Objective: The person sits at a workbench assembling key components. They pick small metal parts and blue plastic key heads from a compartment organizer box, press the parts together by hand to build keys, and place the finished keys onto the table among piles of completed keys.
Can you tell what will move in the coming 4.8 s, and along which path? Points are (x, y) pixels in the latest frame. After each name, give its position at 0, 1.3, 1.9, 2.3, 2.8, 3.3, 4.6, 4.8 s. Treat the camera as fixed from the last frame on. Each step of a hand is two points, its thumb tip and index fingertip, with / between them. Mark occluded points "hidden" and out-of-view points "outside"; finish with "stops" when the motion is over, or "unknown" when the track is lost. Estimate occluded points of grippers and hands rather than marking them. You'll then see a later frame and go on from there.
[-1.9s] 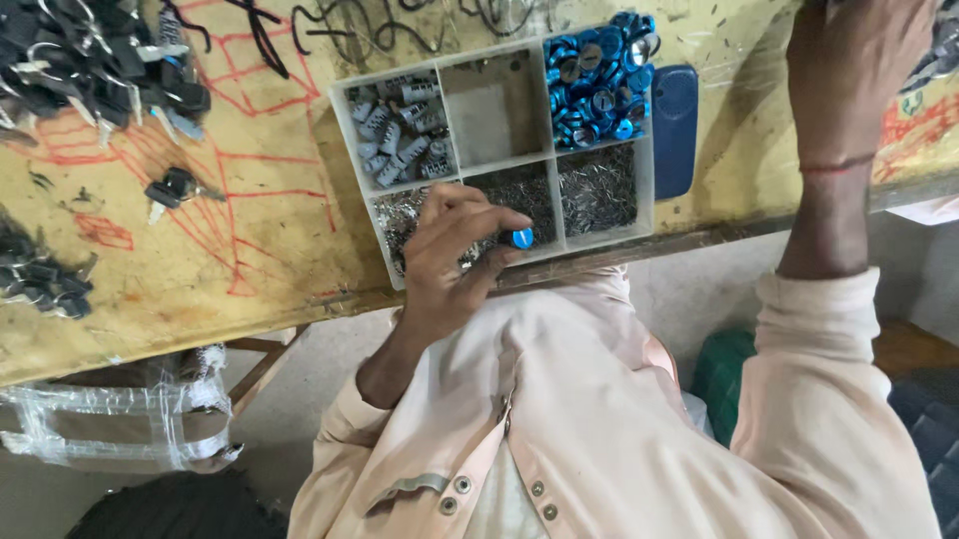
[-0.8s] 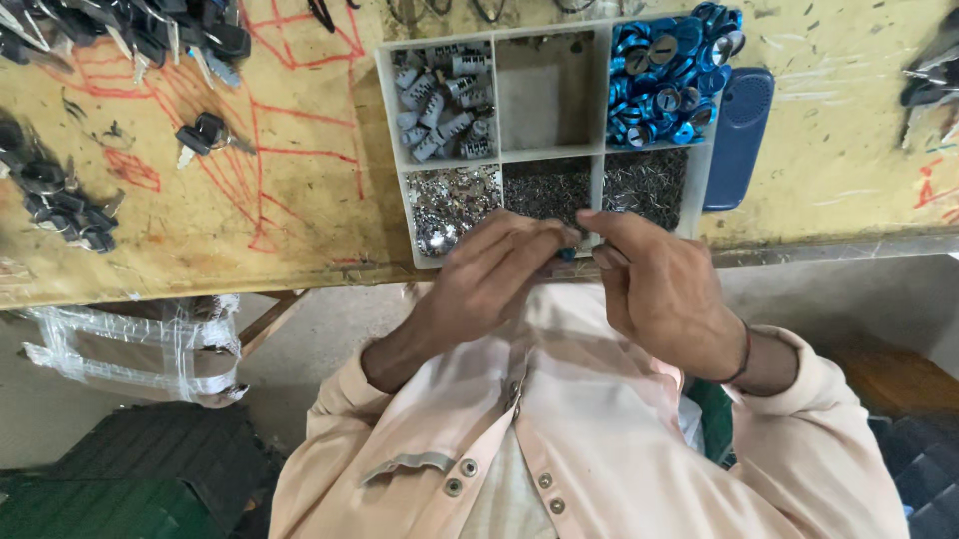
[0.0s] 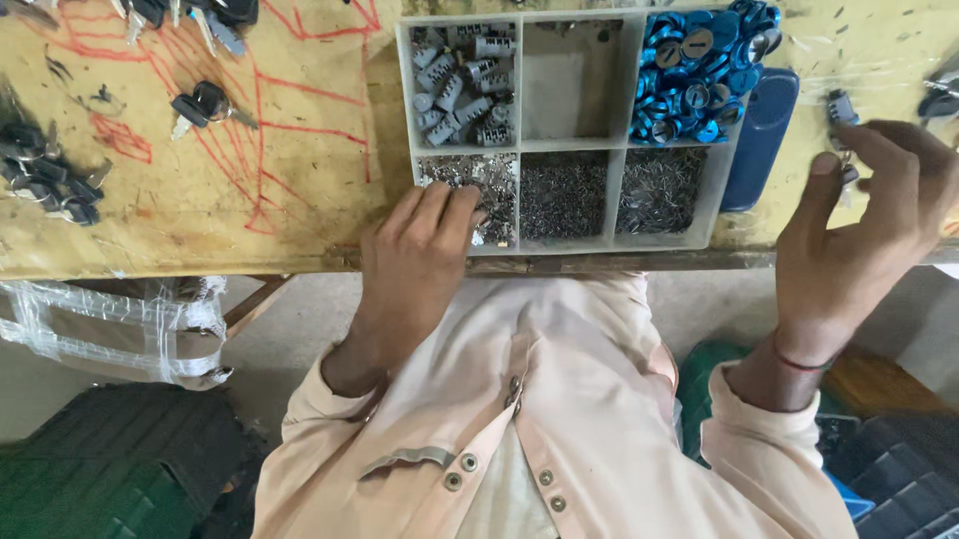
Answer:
left hand: (482, 219)/(472, 203) (556, 244)/(565, 216) (549, 249)/(565, 227) (555, 259)/(562, 247) (559, 246)/(563, 233) (563, 250)/(565, 240) (557, 274)/(562, 259) (545, 280)/(554, 266)
right hand: (795, 163)/(809, 143) (596, 229)/(582, 230) (586, 238)/(583, 236) (586, 249)/(586, 208) (641, 225)/(653, 211) (634, 211)/(652, 200) (565, 273)/(585, 251) (571, 288)/(578, 259)

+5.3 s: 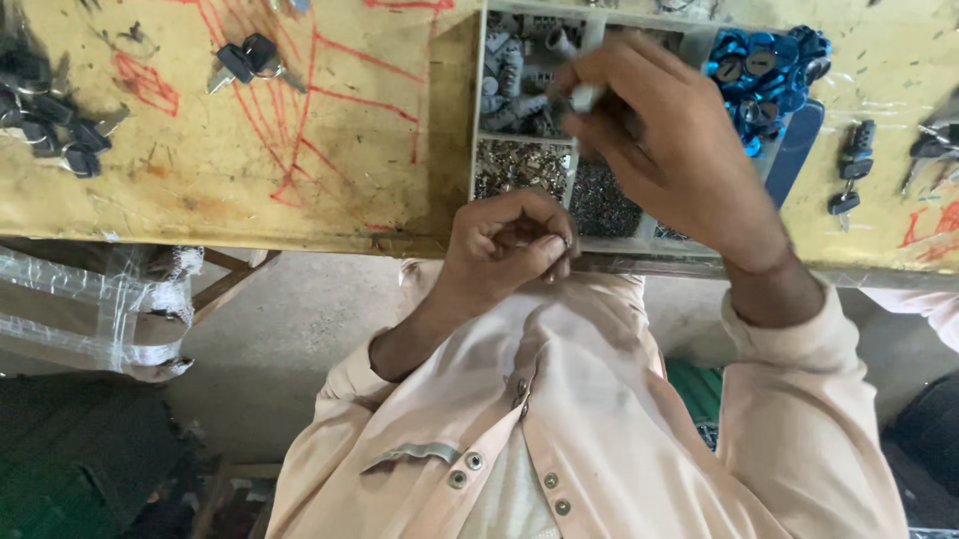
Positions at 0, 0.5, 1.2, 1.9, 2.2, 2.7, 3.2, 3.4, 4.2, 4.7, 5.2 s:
grey lock cylinder with blue cap: (860, 141) (860, 141) (860, 141) (860, 141) (860, 141) (860, 141) (860, 141) (848, 147) (673, 205) (628, 207) (610, 236)
pair of black-headed keys on a ring: (850, 186) (850, 186) (850, 186) (850, 186) (850, 186) (850, 186) (850, 186) (841, 197) (669, 240) (632, 237) (617, 268)
grey lock cylinder: (581, 97) (603, 249) (624, 260) (621, 254) (630, 254) (612, 259) (623, 287) (618, 269) (618, 244) hidden hidden
blue lock cap: hidden hidden hidden (639, 255) (645, 247) (616, 256) (635, 289) (628, 271) (628, 243) hidden hidden
left hand: (555, 245)/(561, 240) (584, 259)/(571, 257) (611, 260)/(613, 239) (605, 274)/(607, 260) (614, 278)/(599, 272) (605, 273)/(618, 246) (621, 302)/(645, 266) (621, 282)/(642, 247) (609, 250)/(624, 234) (585, 256)/(590, 241) (577, 277)/(571, 256)
right hand: (568, 128)/(559, 96) (621, 245)/(605, 217) (627, 263)/(638, 198) (656, 267)/(643, 238) (652, 254)/(659, 239) (620, 261)/(636, 222) (724, 251)/(744, 211) (807, 218)/(858, 213) (638, 256)/(696, 252) (619, 247)/(671, 244) (601, 269)/(638, 260)

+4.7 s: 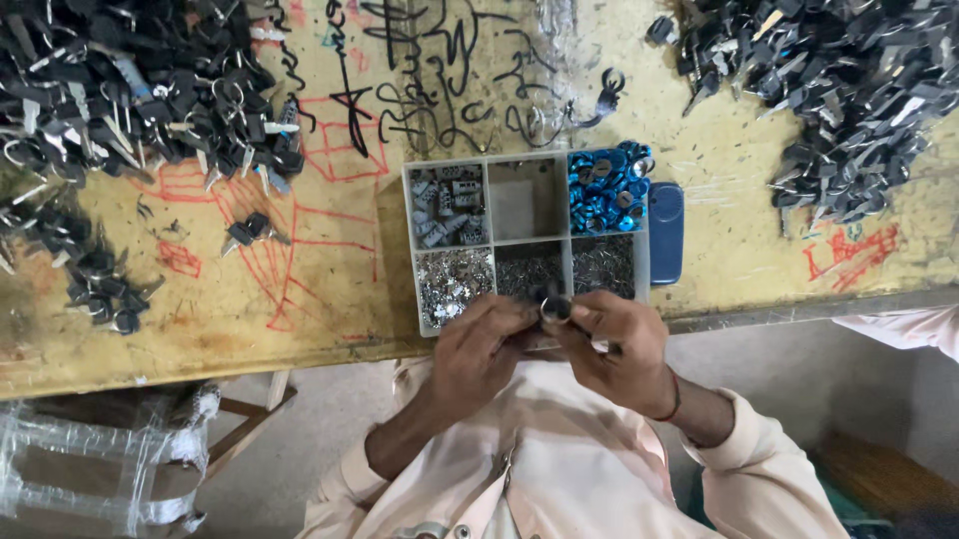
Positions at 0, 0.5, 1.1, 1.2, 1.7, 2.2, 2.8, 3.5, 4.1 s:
grey lock cylinder with blue cap: (545, 284) (535, 309) (556, 283) (550, 276) (552, 270) hidden hidden hidden hidden
pair of black-headed keys on a ring: (556, 308) (548, 335) (564, 307) (558, 307) (561, 303) hidden hidden hidden hidden
left hand: (532, 333)/(526, 318) (535, 354)/(522, 336) (528, 333)/(529, 312) (531, 335)/(528, 321) (527, 323)/(535, 319) (458, 301)/(451, 289) (460, 311)/(455, 292) (510, 301)/(513, 284) (513, 308)/(512, 300)
right hand: (555, 320)/(589, 309) (546, 342)/(557, 324) (576, 331)/(577, 308) (576, 334)/(573, 312) (530, 341)/(550, 281) (532, 283)/(532, 246) (540, 309)/(529, 289) (537, 300)/(531, 301) (536, 307)/(539, 283)

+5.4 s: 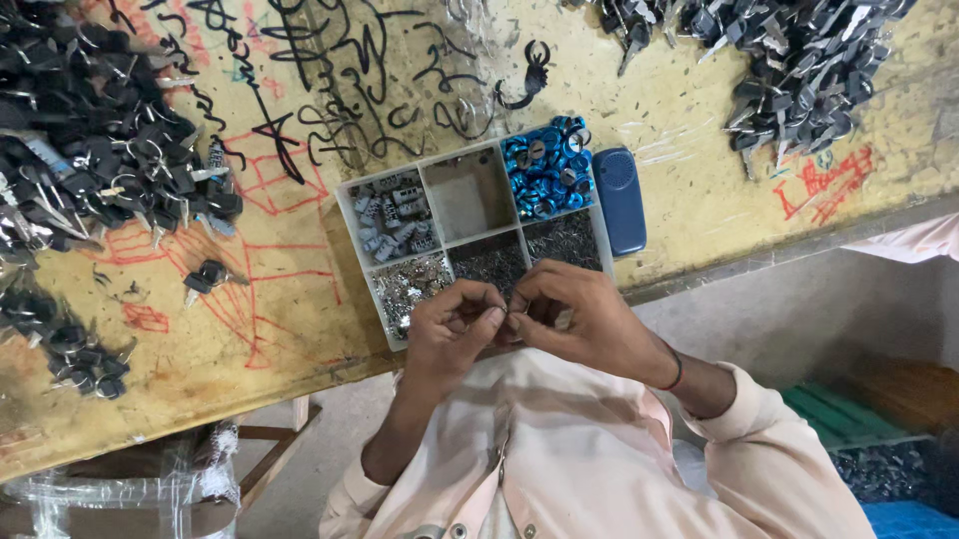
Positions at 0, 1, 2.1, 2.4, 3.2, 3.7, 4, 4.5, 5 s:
grey lock cylinder: hidden hidden hidden hidden hidden (494, 280) (509, 283) (517, 287) (508, 287)
left hand: (497, 313)/(499, 306) (489, 329)/(489, 322) (486, 333)/(489, 328) (487, 333)/(489, 328) (472, 319)/(473, 314) (477, 294)/(477, 293) (498, 295)/(495, 296) stops
right hand: (515, 324)/(519, 309) (507, 331)/(498, 305) (430, 237)/(424, 224) (439, 248)/(420, 227) (450, 247)/(409, 213) (507, 286)/(489, 258) (522, 281)/(498, 260) stops

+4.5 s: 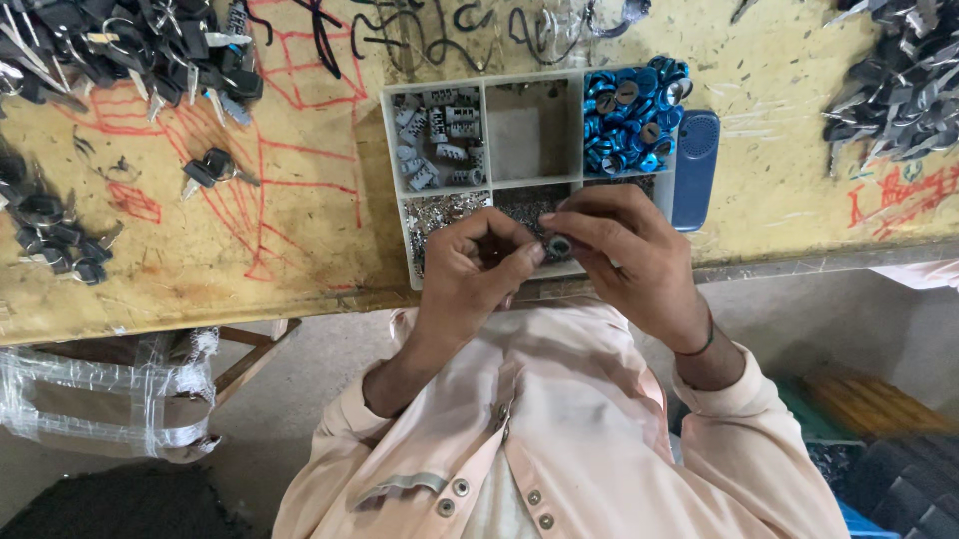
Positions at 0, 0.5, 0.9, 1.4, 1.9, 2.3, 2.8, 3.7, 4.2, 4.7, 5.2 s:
grey lock cylinder: (559, 246) (550, 244) (537, 244) (530, 252) (533, 252) (545, 259) (554, 252) (540, 250) (532, 249) (535, 256) (528, 257)
blue lock cap: hidden hidden hidden hidden hidden (660, 145) (602, 233) (565, 242) (543, 248) (546, 255) (539, 257)
pair of black-headed keys on a ring: hidden hidden hidden hidden hidden hidden hidden hidden (770, 120) (760, 125) (832, 117)
left hand: (537, 251)/(531, 255) (537, 249)/(528, 254) (523, 247)/(514, 253) (525, 262)/(524, 235) (531, 263)/(529, 245) (536, 266)/(537, 252) (532, 277)/(551, 255) (537, 281)/(545, 256) (537, 260)/(545, 234) (541, 265)/(548, 240) (534, 266)/(544, 241)
right hand: (571, 241)/(555, 215) (571, 239)/(551, 216) (581, 255)/(544, 224) (548, 270)/(548, 228) (658, 169)/(664, 150) (668, 140)/(678, 139) (613, 246)/(623, 220) (565, 268)/(558, 229) (776, 123)/(827, 79) (754, 123)/(786, 106) (847, 109)/(859, 106)

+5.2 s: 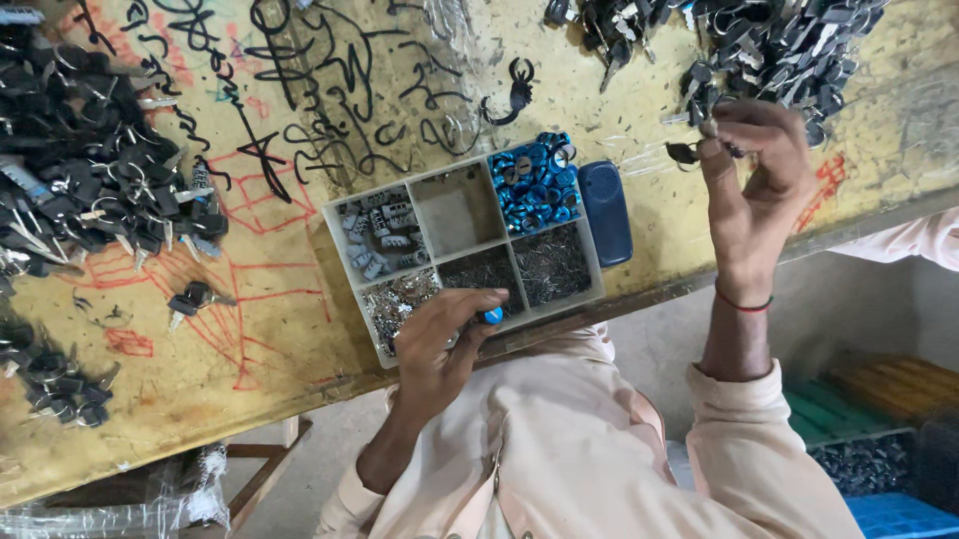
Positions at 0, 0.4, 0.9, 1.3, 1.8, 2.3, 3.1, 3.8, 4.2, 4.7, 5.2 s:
grey lock cylinder: (482, 316) (490, 328) (499, 324) (502, 323) (517, 301) (647, 167) stops
blue lock cap: (493, 314) (500, 326) (508, 322) (511, 323) (581, 251) (656, 176) stops
pair of black-headed keys on a ring: (704, 145) (796, 125) (520, 318) (523, 318) (535, 299) (677, 194) stops
left hand: (492, 323)/(492, 300) (495, 332)/(498, 314) (494, 331)/(499, 306) (495, 336)/(501, 314) (514, 324)/(490, 274) (419, 329)/(412, 323) (421, 328)/(415, 324) (422, 329)/(412, 325) (420, 343)/(421, 323) (448, 332)/(450, 318) (453, 331)/(451, 323)
right hand: (711, 137)/(719, 133) (821, 117)/(823, 124) (533, 318)/(505, 270) (543, 333)/(498, 280) (566, 285)/(558, 223) (525, 284)/(525, 269) (495, 317)/(475, 291) (469, 299)/(479, 281) (470, 308)/(477, 289) (471, 323)/(469, 326) (472, 327)/(469, 302)

